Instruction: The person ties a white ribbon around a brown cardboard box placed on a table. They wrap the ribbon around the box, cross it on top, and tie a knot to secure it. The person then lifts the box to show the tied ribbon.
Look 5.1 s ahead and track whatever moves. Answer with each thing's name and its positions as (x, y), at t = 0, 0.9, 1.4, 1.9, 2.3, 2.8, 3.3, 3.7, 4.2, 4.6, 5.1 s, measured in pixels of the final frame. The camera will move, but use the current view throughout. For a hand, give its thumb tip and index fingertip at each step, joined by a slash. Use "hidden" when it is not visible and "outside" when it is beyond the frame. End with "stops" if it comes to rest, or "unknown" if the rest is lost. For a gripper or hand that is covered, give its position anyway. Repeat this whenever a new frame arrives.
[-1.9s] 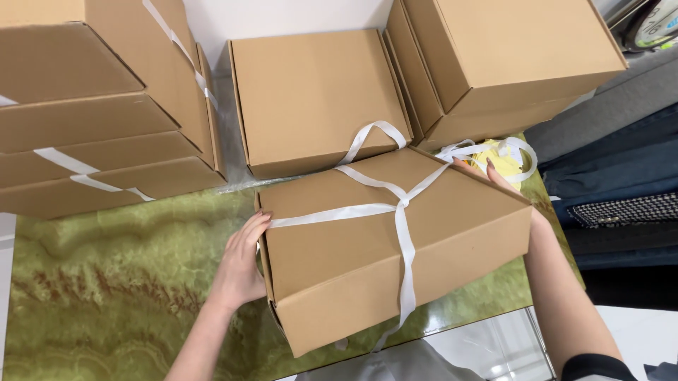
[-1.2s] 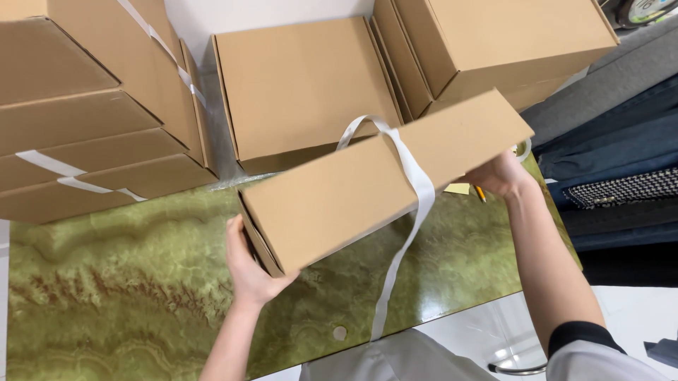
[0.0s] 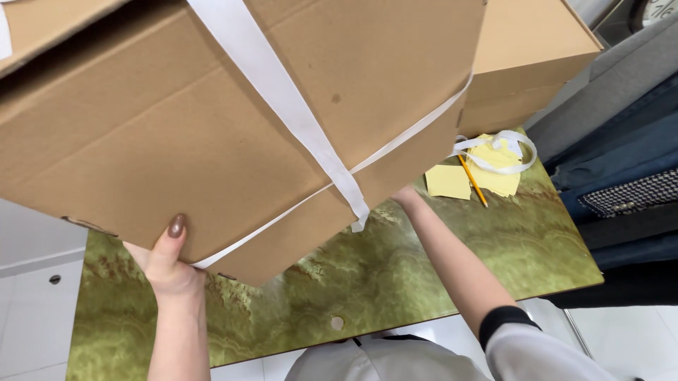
brown cardboard box: (265, 122) (266, 153) (316, 232) (333, 224) (349, 257) (361, 238) stops
white ribbon: (341, 178) (301, 208) (326, 256) (331, 243) (341, 268) (347, 248) (348, 250) (355, 247) (359, 245) (355, 243) (360, 245)
left hand: (177, 216)/(125, 186) (203, 224)/(180, 209) (259, 266)/(251, 262) (274, 237)/(269, 242) (286, 251)/(279, 256) (303, 239)/(276, 241) (358, 272)/(342, 272) (361, 263)/(359, 266) (342, 227)/(344, 228) (340, 256)/(330, 252) (340, 258)/(339, 253)
right hand: (385, 192)/(382, 169) (423, 285)/(420, 288) (448, 292)/(453, 298) (429, 278)/(438, 288) (420, 296)/(429, 304) (411, 289)/(419, 300) (412, 290)/(415, 299) (405, 271)/(403, 250) (358, 245)/(360, 250) (357, 210)/(359, 215) (354, 204)/(352, 202)

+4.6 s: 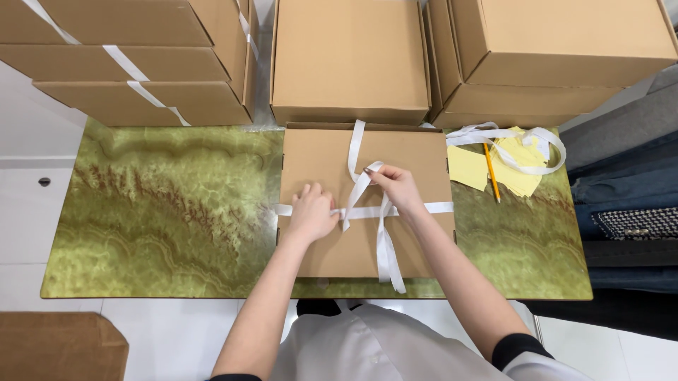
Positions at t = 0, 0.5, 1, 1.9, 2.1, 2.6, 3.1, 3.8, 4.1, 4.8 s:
white ribbon: (356, 206) (362, 209) (355, 212) (354, 214) (349, 218) (355, 209) (351, 208) (348, 232) stops
left hand: (338, 217)/(329, 211) (339, 218)/(338, 213) (338, 212)/(340, 209) (354, 232)/(353, 233) (349, 247)/(350, 249) (342, 315)/(338, 328) (333, 319)/(336, 322) (338, 319)/(334, 332) (341, 319)/(337, 332) (341, 319)/(343, 323)
right hand: (366, 173)/(367, 179) (365, 166)/(363, 163) (351, 204)/(347, 208) (349, 212)/(344, 208) (352, 210)/(347, 206) (398, 220)/(396, 223) (439, 287)/(440, 270) (503, 349)/(489, 350) (510, 357)/(477, 327) (465, 317)/(462, 311)

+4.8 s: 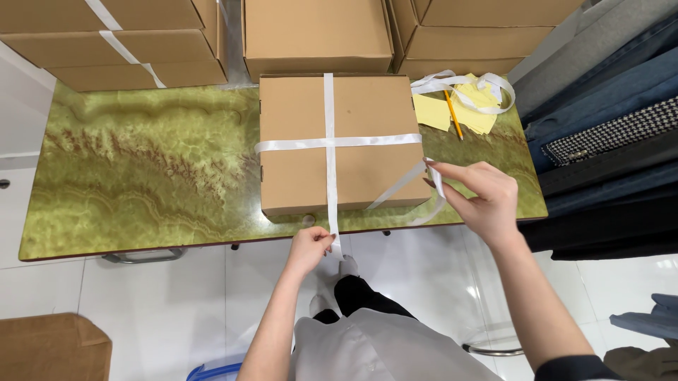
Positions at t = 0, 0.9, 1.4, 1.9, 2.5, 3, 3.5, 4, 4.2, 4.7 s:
white ribbon: (331, 142) (328, 142) (329, 143) (325, 140) (330, 140) (348, 143) (351, 139) (349, 137) (351, 134) (354, 131)
left hand: (331, 240)/(333, 244) (333, 241)/(335, 244) (334, 242)/(335, 245) (332, 239)/(331, 249) (320, 187)/(310, 192) (342, 148)/(336, 134) (347, 141)/(344, 141) (350, 122)/(342, 137) (351, 125)/(347, 133) (350, 73)/(347, 75)
right hand: (436, 181)/(433, 168) (461, 119)/(454, 130) (431, 104)/(424, 118) (445, 40)/(441, 43) (378, 158)/(377, 159) (368, 175)/(366, 181) (363, 167)/(359, 175) (355, 142)/(352, 147) (353, 138)/(351, 143) (367, 109)/(370, 97)

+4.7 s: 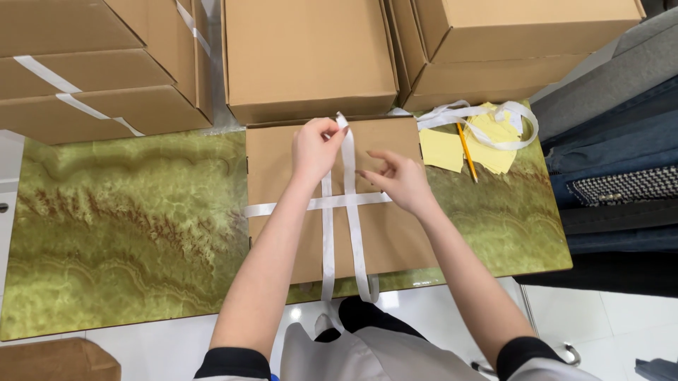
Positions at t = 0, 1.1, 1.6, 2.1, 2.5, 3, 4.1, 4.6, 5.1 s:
white ribbon: (350, 199) (342, 205) (341, 205) (340, 202) (345, 203) (355, 207) (355, 193) (343, 177) (337, 175)
left hand: (343, 132)/(340, 134) (333, 249)/(328, 256) (324, 294)/(313, 294) (336, 296)/(336, 306) (356, 293)/(350, 311) (368, 295)/(357, 318) (352, 139)/(354, 145) (339, 127)/(345, 126) (331, 122)/(339, 120)
right hand: (365, 175)/(367, 157) (338, 112)/(346, 122) (339, 121)/(345, 130) (346, 122)/(355, 133) (345, 105)/(350, 115) (346, 87)/(350, 101) (318, 119)/(322, 126) (351, 129)/(334, 98) (333, 134)/(331, 119)

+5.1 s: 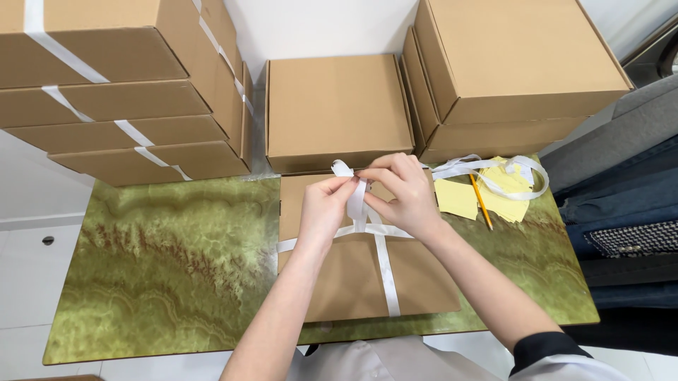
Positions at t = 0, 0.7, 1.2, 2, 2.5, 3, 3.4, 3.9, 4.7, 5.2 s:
white ribbon: (364, 222) (358, 219) (357, 220) (359, 244) (362, 246) (365, 249) (364, 249) (365, 246) (360, 241) (351, 236)
left hand: (361, 178)/(366, 177) (346, 176)/(355, 183) (332, 173)/(340, 183) (313, 177)/(323, 183) (293, 212)/(277, 194) (340, 232)/(349, 227) (347, 226)/(349, 243) (346, 219)/(349, 228) (353, 220)/(340, 238) (349, 216)/(350, 233)
right hand: (361, 188)/(361, 176) (360, 188)/(362, 190) (353, 201)/(350, 199) (339, 211)/(338, 219) (338, 213)/(339, 217) (345, 217)/(343, 218) (343, 217)/(343, 220) (348, 215)/(349, 216) (342, 206)/(342, 208) (368, 243)/(357, 235)

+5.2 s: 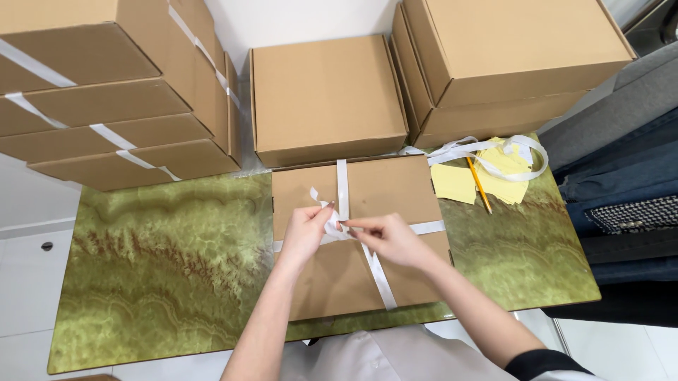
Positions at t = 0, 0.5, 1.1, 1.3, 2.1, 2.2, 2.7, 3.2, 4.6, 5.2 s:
white ribbon: (341, 229) (340, 232) (357, 229) (358, 230) (361, 233) (360, 233) (360, 231) (360, 231) (349, 222) (347, 219)
left hand: (338, 208)/(341, 225) (343, 220)/(344, 231) (338, 216)/(336, 226) (335, 223)/(336, 226) (302, 227)/(304, 229) (300, 226)/(301, 229) (299, 222)/(299, 225) (297, 219)/(296, 224) (320, 200)/(317, 203) (330, 219)/(338, 192)
right hand: (358, 235)/(347, 227) (342, 232)/(344, 238) (382, 226)/(383, 230) (397, 231)/(399, 229) (445, 236)/(437, 232) (449, 236)/(441, 232) (458, 234)/(448, 231) (461, 236)/(451, 235) (341, 221)/(338, 214) (339, 212)/(337, 211)

